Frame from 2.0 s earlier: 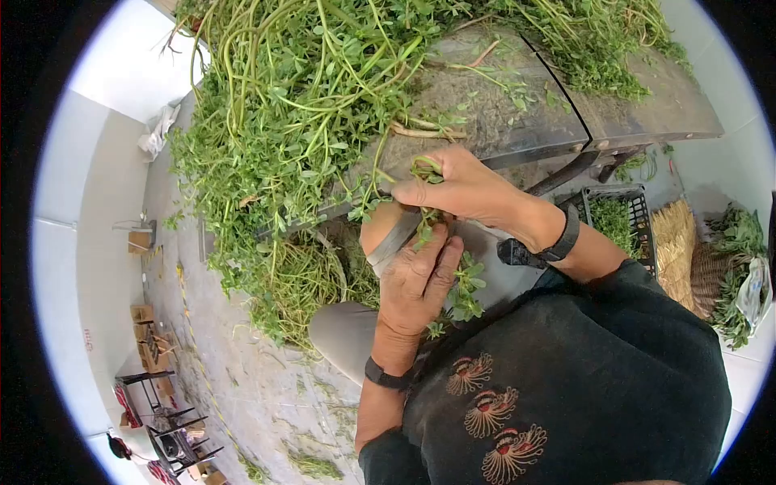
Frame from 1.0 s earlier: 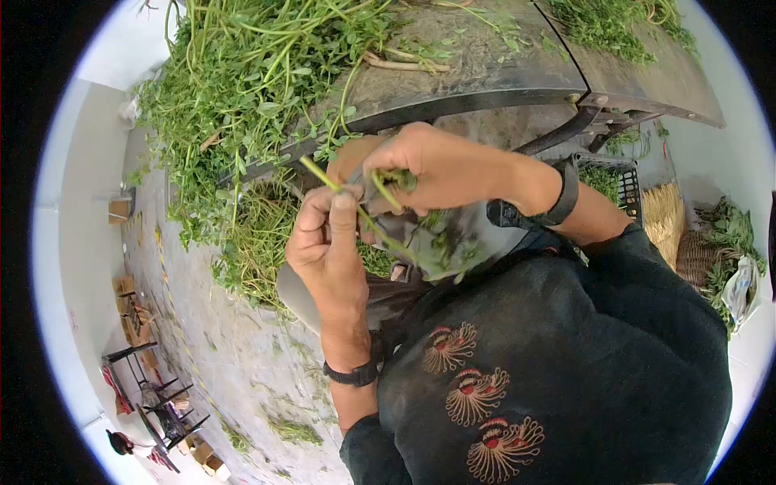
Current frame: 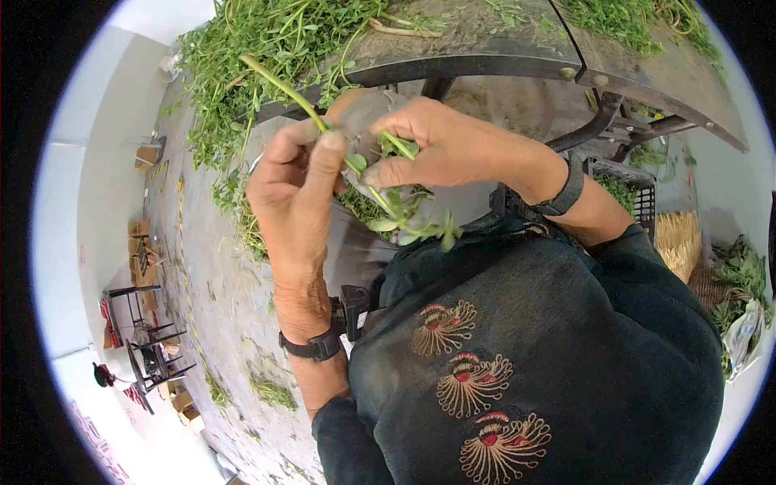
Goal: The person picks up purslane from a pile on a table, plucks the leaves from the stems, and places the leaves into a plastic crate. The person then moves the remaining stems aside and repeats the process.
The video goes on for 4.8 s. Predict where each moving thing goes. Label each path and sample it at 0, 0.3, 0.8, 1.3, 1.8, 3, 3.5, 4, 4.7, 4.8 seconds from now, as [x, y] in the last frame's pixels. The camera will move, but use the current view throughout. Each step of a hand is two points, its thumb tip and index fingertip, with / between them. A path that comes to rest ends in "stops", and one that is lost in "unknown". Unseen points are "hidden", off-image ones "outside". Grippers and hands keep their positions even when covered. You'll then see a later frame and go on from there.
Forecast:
handful of leafy purslane tips: [400, 152] [407, 160] [392, 230] [313, 142] [336, 161] [331, 148] [394, 150] [490, 20] [478, 24] [479, 23]
single purslane stem: [346, 155] [337, 141] [273, 149] [228, 134] [236, 166] [234, 149] [149, 233] hidden hidden hidden
left hand: [332, 132]/[338, 128] [337, 130]/[340, 134] [264, 138]/[279, 146] [242, 132]/[255, 126] [267, 158]/[276, 149] [239, 131]/[259, 121] [155, 221]/[164, 202] [153, 167]/[161, 157] [276, 51]/[263, 35] [281, 71]/[265, 48]
right hand: [373, 186]/[373, 165] [378, 189]/[375, 160] [396, 197]/[367, 202] [285, 160]/[302, 162] [309, 181]/[328, 163] [310, 150]/[332, 133] [368, 151]/[368, 140] outside/[477, 12] outside/[480, 15] outside/[479, 16]

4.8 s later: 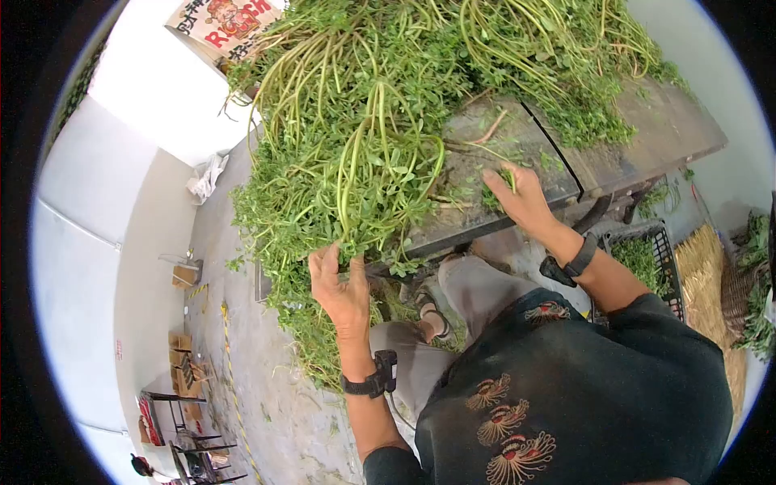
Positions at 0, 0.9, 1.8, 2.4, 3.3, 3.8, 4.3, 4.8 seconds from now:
handful of leafy purslane tips: [498, 190] [521, 239] [517, 208] [488, 211] [487, 214] [479, 202] [470, 264] [455, 221]
branching purslane plant with pink root: [382, 164] [422, 182] [399, 157] [396, 153] [376, 122] [396, 145] [387, 156] [397, 154]
left hand: [356, 258]/[340, 241] [384, 282]/[365, 254] [388, 214]/[376, 195] [405, 194]/[406, 181] [374, 184]/[371, 182] [410, 193]/[405, 181] [395, 192]/[406, 208] [396, 181]/[412, 180]
right hand: [484, 176]/[496, 179] [493, 237]/[478, 214] [490, 209]/[489, 201] [465, 213]/[465, 207] [463, 216]/[463, 210] [448, 203]/[444, 185] [443, 257]/[438, 248] [423, 220]/[419, 221]

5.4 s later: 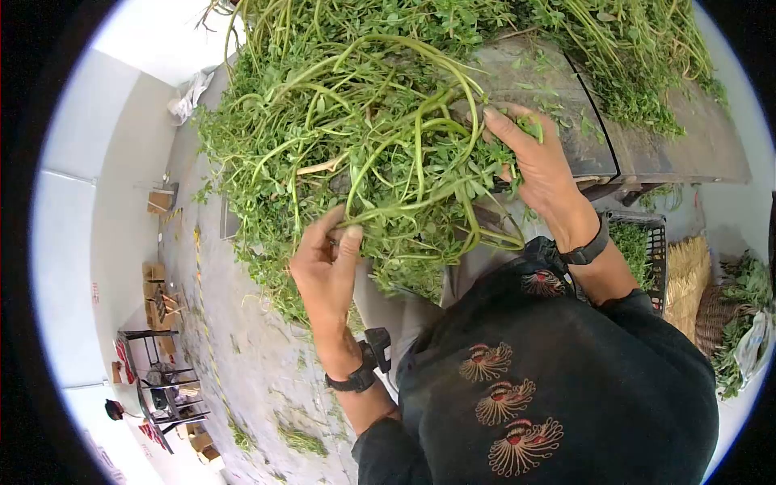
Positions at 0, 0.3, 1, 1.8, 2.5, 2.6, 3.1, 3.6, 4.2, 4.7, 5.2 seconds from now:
handful of leafy purslane tips: [515, 148] [518, 158] [491, 255] [407, 296] [406, 308] [405, 305] [438, 240] [447, 288] [451, 293] [420, 286] [427, 369]
long leafy purslane sprig: [406, 209] [392, 247] [440, 308] [309, 360] [303, 352] [305, 349] [323, 372] [424, 294] [361, 295] [368, 297] [277, 305]
branching purslane plant with pink root: [394, 79] [388, 93] [388, 119] stops
left hand: [351, 226]/[343, 210] [321, 276]/[312, 261] [354, 326]/[355, 310] [351, 300]/[362, 288] [322, 300]/[340, 290] [328, 297]/[347, 288] [352, 324]/[376, 322] [376, 293]/[371, 294] [288, 307]/[284, 309] [346, 296]/[362, 276] [271, 313]/[281, 318]
right hand: [491, 111]/[483, 121] [498, 117]/[491, 124] [437, 273]/[430, 268] [388, 294]/[386, 281] [372, 317]/[375, 301] [374, 321]/[371, 300] [418, 210]/[415, 222] [398, 276]/[401, 292] [424, 300]/[428, 300] [390, 284]/[397, 276] [412, 382]/[413, 368]

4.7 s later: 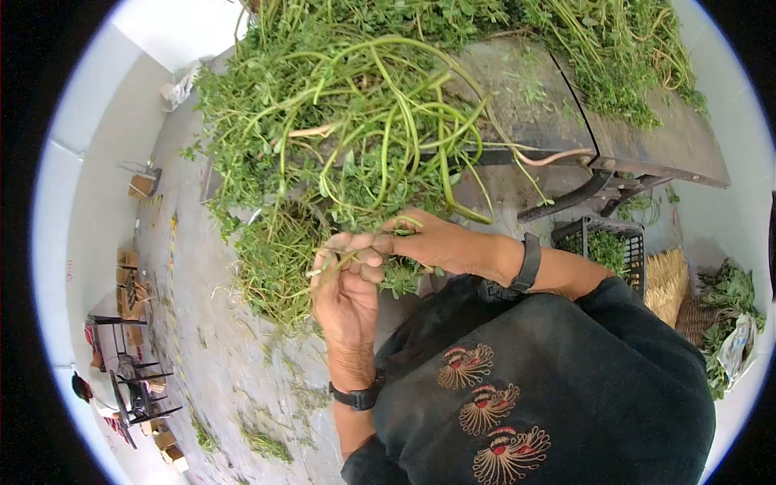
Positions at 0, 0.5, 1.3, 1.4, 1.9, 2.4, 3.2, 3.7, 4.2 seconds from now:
handful of leafy purslane tips: [401, 252] [408, 334] [403, 191] [403, 185] [450, 173] [443, 202] [439, 220] [449, 220] [438, 243]
long leafy purslane sprig: [346, 258] [247, 277] hidden hidden hidden hidden hidden hidden hidden
branching purslane plant with pink root: [388, 79] [388, 79] [383, 67] [393, 51] [393, 70] [388, 84] [386, 92] [382, 90] [391, 101]
left hand: [323, 252]/[342, 234] [240, 284]/[250, 293] [282, 117]/[280, 103] [282, 114]/[282, 98] [341, 141]/[363, 145] [369, 170]/[380, 168] [352, 174]/[368, 171] [340, 196]/[330, 181] [401, 216]/[402, 206]
right hand: [371, 243]/[378, 244] [390, 347]/[391, 335] [383, 188]/[368, 184] [386, 170]/[377, 170] [417, 169]/[398, 180] [408, 202]/[396, 208] [405, 227]/[401, 236] [419, 233]/[416, 213] [413, 237]/[413, 220]

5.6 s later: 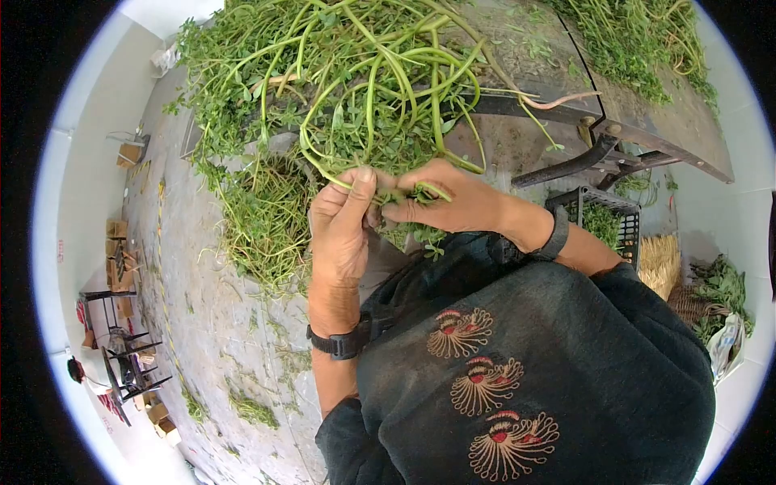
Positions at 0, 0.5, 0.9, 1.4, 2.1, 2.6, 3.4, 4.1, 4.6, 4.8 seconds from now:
handful of leafy purslane tips: [422, 211] [418, 241] [419, 196] [426, 277] [617, 257] hidden hidden hidden hidden hidden
branching purslane plant with pink root: [378, 51] [383, 47] [383, 47] [383, 47] [382, 29] [398, 29] [163, 90] [290, 21] [280, 49] [253, 96]
short purslane sprig: [354, 188] [335, 181] [315, 195] [232, 222] hidden hidden hidden hidden hidden hidden
tangled clump of purslane: [303, 82] [303, 82] [303, 82] [303, 82] [303, 82] [303, 82] [358, 58] [475, 15] outside outside
left hand: [355, 165]/[381, 172] [343, 165]/[360, 197] [304, 169]/[329, 191] [246, 215]/[256, 228] [305, 48]/[287, 35] [332, 2]/outside [127, 130]/[138, 117] [247, 57]/[265, 49] [254, 63]/[234, 33] [280, 63]/[247, 36]
right hand: [395, 218]/[394, 181] [390, 244]/[396, 227] [391, 201]/[394, 186] [420, 294]/[407, 274] [625, 232]/[635, 222] [624, 168]/[618, 166] [452, 39]/[451, 20] outside [353, 44]/[312, 12] [306, 113]/[275, 96]

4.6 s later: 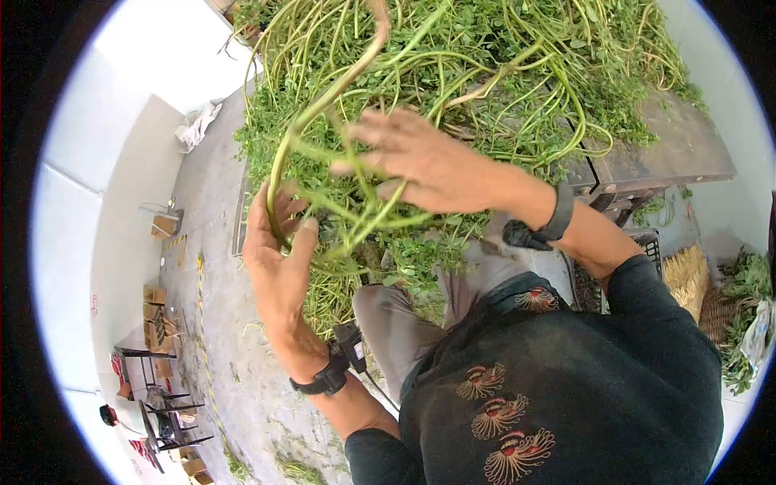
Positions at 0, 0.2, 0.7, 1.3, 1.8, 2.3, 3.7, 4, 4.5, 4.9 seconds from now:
branching purslane plant with pink root: [318, 188] [305, 231] [354, 320] [370, 380] [372, 385] [385, 368] [392, 362] [387, 368] [392, 367] [397, 362]
tangled clump of purslane: [479, 109] [479, 109] [427, 157] [445, 187] [439, 212] stops
left hand: [304, 214]/[279, 182] [327, 217]/[292, 188] [237, 340]/[261, 340] [276, 389]/[297, 387] [298, 370]/[308, 367] [369, 369]/[355, 358] [373, 360]/[373, 357] [365, 364]/[364, 366] [359, 362]/[358, 364] [371, 359]/[371, 354]
right hand: [378, 192]/[341, 167] [351, 244]/[323, 231] [419, 193]/[400, 167] [445, 180]/[415, 151] [375, 349]/[353, 346] [387, 349]/[360, 340] [390, 345]/[386, 338] [390, 374]/[393, 362] [374, 352]/[371, 341] [377, 344]/[374, 333]

